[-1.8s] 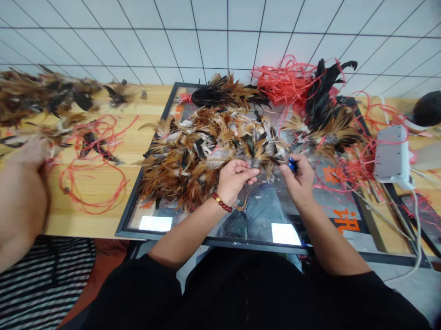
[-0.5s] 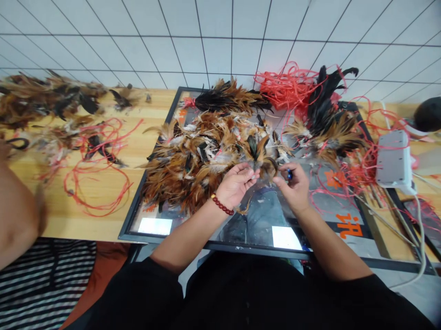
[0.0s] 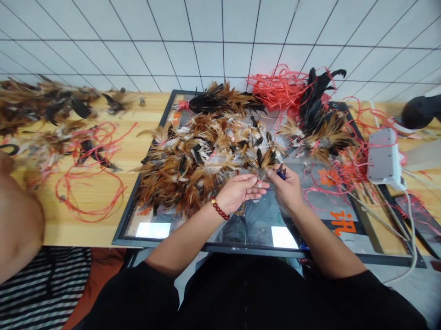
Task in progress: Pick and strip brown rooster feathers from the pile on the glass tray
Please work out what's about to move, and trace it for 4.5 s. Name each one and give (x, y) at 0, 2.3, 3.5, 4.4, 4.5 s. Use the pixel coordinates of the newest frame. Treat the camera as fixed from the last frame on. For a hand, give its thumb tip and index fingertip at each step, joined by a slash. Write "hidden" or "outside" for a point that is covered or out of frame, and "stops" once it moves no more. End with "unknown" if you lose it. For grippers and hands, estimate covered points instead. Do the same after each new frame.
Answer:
blue thread snips: (281, 171) (340, 152) (323, 191) stops
bunch of brown and black feathers: (265, 161) (323, 143) (316, 142) hidden hidden
left hand: (260, 179)/(259, 180) (257, 178)/(256, 175) (251, 174)/(250, 171) (239, 166)/(239, 162) (238, 164)/(238, 161)
right hand: (267, 171)/(268, 175) (325, 147)/(324, 154) unknown

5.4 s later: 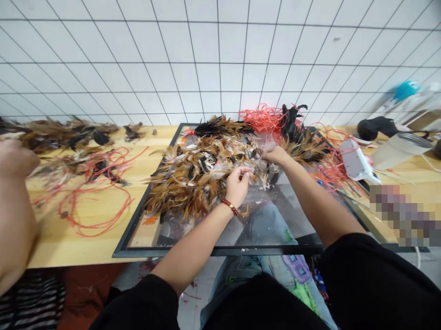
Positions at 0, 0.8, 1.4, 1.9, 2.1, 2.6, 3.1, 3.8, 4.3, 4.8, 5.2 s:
small bunch of light brown feathers: hidden (248, 167) (250, 168) (248, 160) (246, 165) (232, 156) (227, 156) (231, 158) (226, 157) stops
left hand: (250, 174)/(251, 171) (255, 174)/(251, 175) (251, 178)/(252, 179) (251, 174)/(252, 170) (253, 178)/(253, 177) (240, 163)/(235, 167) (237, 163)/(233, 167) (240, 164)/(236, 168) (235, 162)/(232, 166) stops
right hand: (260, 157)/(264, 160) (255, 171)/(260, 174) (259, 173)/(255, 173) (255, 172)/(255, 174) (254, 175)/(252, 176) (246, 172)/(252, 176) (269, 157)/(272, 160) (261, 150)/(262, 146) (268, 153)/(264, 154) (256, 164)/(254, 165) (271, 133)/(265, 131)

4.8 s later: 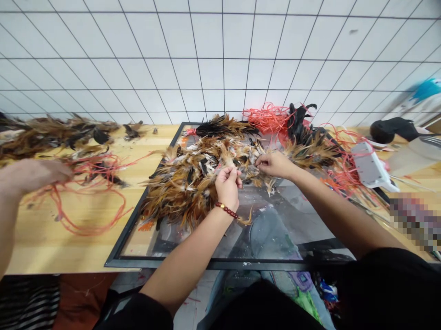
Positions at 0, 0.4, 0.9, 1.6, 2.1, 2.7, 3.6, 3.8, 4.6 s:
small bunch of light brown feathers: (227, 159) (229, 162) (230, 161) (223, 156) (224, 155) (225, 154) (224, 154) (224, 156) (241, 157)
left hand: (238, 167)/(234, 171) (238, 168)/(234, 172) (239, 168)/(235, 172) (234, 162)/(229, 168) (235, 164)/(231, 168) (234, 161)/(229, 166) (235, 163)/(231, 167) (234, 164)/(230, 167) (247, 170)/(245, 172)
right hand: (260, 168)/(258, 168) (277, 134)/(271, 132) (256, 148)/(257, 150) (243, 162)/(235, 149) (257, 150)/(251, 145) (275, 165)/(265, 165) (272, 147)/(272, 149) (265, 152)/(266, 154) (266, 162)/(269, 165)

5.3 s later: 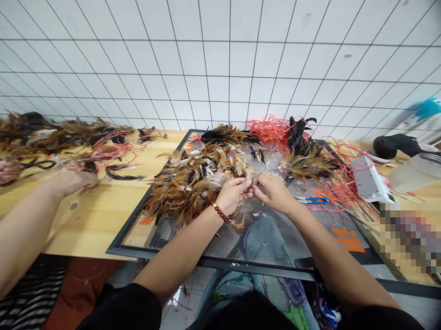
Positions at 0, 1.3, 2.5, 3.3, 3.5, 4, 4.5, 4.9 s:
left hand: (254, 184)/(253, 185) (240, 176)/(241, 173) (255, 186)/(257, 189) (250, 183)/(251, 184) (254, 187)/(257, 190) (245, 178)/(247, 179) (247, 179)/(248, 181) (258, 188)/(257, 190)
right hand: (253, 189)/(254, 191) (257, 200)/(254, 203) (260, 176)/(265, 177) (256, 188)/(256, 190) (257, 187)/(261, 190) (249, 201)/(253, 200) (259, 182)/(262, 184) (254, 183)/(255, 184)

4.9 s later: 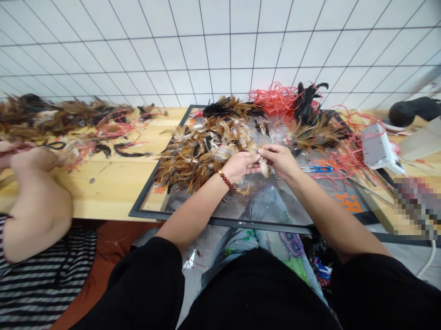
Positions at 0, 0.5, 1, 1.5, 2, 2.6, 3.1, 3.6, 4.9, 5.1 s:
left hand: (261, 155)/(260, 158) (253, 149)/(252, 151) (255, 151)/(255, 154) (260, 154)/(259, 158) (265, 161)/(266, 165) (261, 154)/(263, 157) (258, 152)/(260, 154) (253, 149)/(255, 149) (258, 148)/(257, 152) (260, 153)/(258, 158)
right hand: (257, 150)/(258, 152) (261, 157)/(254, 156) (263, 150)/(264, 155) (258, 153)/(258, 156) (262, 156)/(262, 161) (257, 155)/(258, 147) (252, 164)/(259, 133) (254, 157)/(256, 157) (258, 154)/(257, 154) (259, 149)/(258, 150)

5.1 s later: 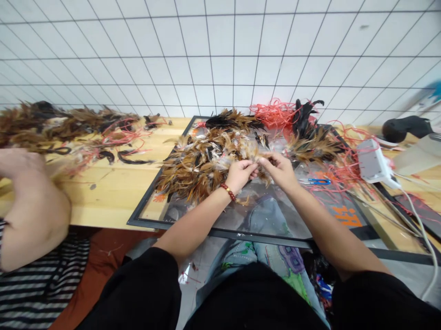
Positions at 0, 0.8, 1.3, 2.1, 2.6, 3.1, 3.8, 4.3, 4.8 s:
small bunch of light brown feathers: (251, 150) (242, 145) (238, 146) (253, 159) (251, 152) (254, 159) (247, 151) (253, 156) (252, 155)
left hand: (259, 164)/(258, 170) (241, 153)/(243, 154) (247, 153)/(246, 157) (258, 170)/(258, 174) (259, 161)/(256, 165) (263, 169)/(259, 173) (254, 161)/(253, 164) (259, 166)/(256, 171) (258, 166)/(258, 170)
right hand: (259, 161)/(258, 161) (263, 169)/(259, 170) (276, 162)/(268, 161) (271, 162)/(265, 159) (262, 159)/(263, 166) (260, 161)/(262, 165) (261, 164)/(262, 168) (261, 167)/(259, 168) (263, 162)/(264, 163)

